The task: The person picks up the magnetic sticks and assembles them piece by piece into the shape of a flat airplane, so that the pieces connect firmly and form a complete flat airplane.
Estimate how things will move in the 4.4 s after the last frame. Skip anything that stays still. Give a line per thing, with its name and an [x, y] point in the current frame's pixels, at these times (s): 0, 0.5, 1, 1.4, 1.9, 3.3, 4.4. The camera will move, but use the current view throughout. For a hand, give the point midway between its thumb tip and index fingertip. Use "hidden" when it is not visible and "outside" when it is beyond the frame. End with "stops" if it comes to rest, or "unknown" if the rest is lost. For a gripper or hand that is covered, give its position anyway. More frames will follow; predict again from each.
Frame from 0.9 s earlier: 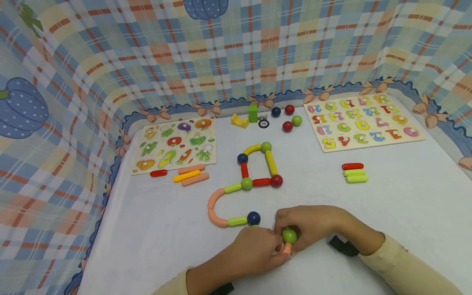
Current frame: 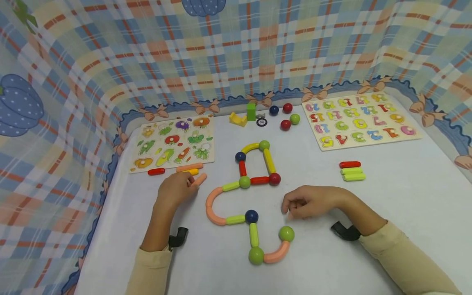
green magnetic ball: [286, 234] [286, 234] [286, 234] [286, 234] [286, 234] [288, 239] [293, 253]
curved pink magnetic stick: [278, 255] [278, 255] [278, 255] [278, 255] [278, 255] [278, 258] [276, 267]
long orange-yellow magnetic stick: [191, 172] [190, 173] [195, 169] [264, 201] [283, 206] [282, 215] [286, 227]
left hand: [199, 186] [191, 177] [201, 174] [270, 202] [285, 210] [254, 217] [221, 191]
right hand: [289, 215] [291, 209] [293, 211] [299, 228] [305, 228] [281, 213] [288, 225]

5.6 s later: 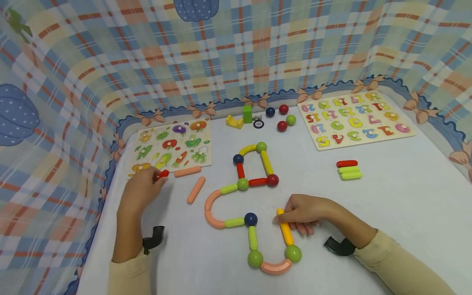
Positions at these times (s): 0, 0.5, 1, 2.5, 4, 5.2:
short red magnetic stick: [162, 175] [263, 214] [268, 216] [267, 215] [268, 215] [269, 211]
red magnetic ball: [282, 126] [282, 126] [282, 126] [282, 130] [277, 204] [280, 207]
left hand: [171, 180] [264, 213] [267, 220] [267, 218] [269, 216] [277, 208]
right hand: [287, 224] [290, 227] [289, 227] [283, 131] [278, 204] [292, 233]

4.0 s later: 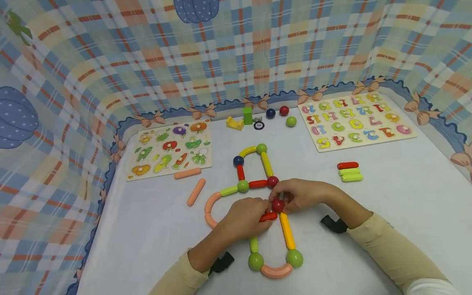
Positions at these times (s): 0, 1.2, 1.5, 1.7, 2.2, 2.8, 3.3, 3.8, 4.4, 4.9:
green magnetic ball: [294, 258] [295, 263] [296, 263] [297, 262] [295, 268] stops
long pink magnetic stick: [196, 192] [196, 192] [196, 192] [196, 192] [196, 192] [198, 189] [215, 178] [287, 178] [295, 181] [303, 183]
left hand: [270, 218] [278, 210] [278, 209] [278, 210] [276, 212] [201, 192] [219, 181] [280, 179] [284, 182] [216, 169]
right hand: [278, 206] [292, 235] [291, 235] [293, 235] [294, 231] [306, 213] [307, 184] [312, 176] [315, 173] [315, 173]

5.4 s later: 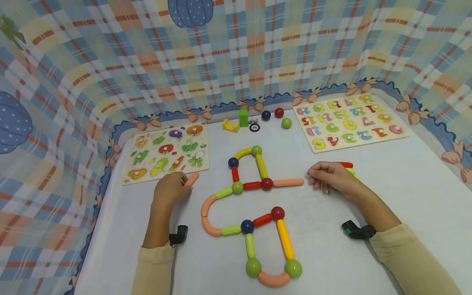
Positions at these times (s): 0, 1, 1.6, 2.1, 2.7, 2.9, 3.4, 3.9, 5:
long pink magnetic stick: [288, 183] [288, 183] [288, 183] [288, 183] [288, 183] [288, 183] [296, 184] [297, 182] [299, 185]
long pink magnetic stick: [191, 180] [299, 192] [298, 198] [298, 198] [297, 198] [297, 198] [294, 200] [294, 200] [298, 197]
green magnetic ball: [286, 123] [286, 123] [286, 123] [286, 123] [286, 122] [291, 124] [302, 151] [312, 182] [311, 183]
left hand: [192, 185] [293, 199] [292, 204] [298, 190] [296, 193] [296, 193] [291, 189] [289, 186] [294, 199]
right hand: [310, 173] [310, 174] [310, 174] [308, 168] [286, 125] [288, 129] [299, 153] [309, 182] [311, 185]

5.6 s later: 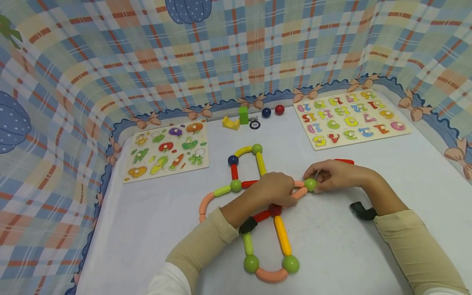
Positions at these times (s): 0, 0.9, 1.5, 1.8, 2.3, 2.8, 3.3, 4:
short red magnetic stick: [345, 161] [345, 161] [339, 155] [329, 169] [319, 171] [318, 172] [318, 173] [320, 166]
left hand: [291, 202] [294, 194] [304, 188] stops
right hand: [311, 185] [328, 151] [335, 159] [325, 172] [316, 172] [341, 163] [316, 177] [341, 166]

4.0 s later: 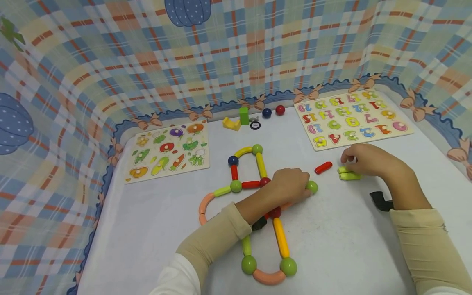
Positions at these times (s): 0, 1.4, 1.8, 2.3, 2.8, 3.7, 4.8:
short lime green magnetic stick: [347, 170] [319, 177] stops
short lime green magnetic stick: [350, 176] [355, 197] [357, 199] [334, 191] [326, 189] stops
dark blue magnetic ball: [267, 113] [267, 113] [267, 113] [267, 113] [267, 113] [266, 116] [333, 168]
right hand: [342, 167] [344, 188] [354, 199] [333, 194] [324, 178] [267, 123] [327, 171]

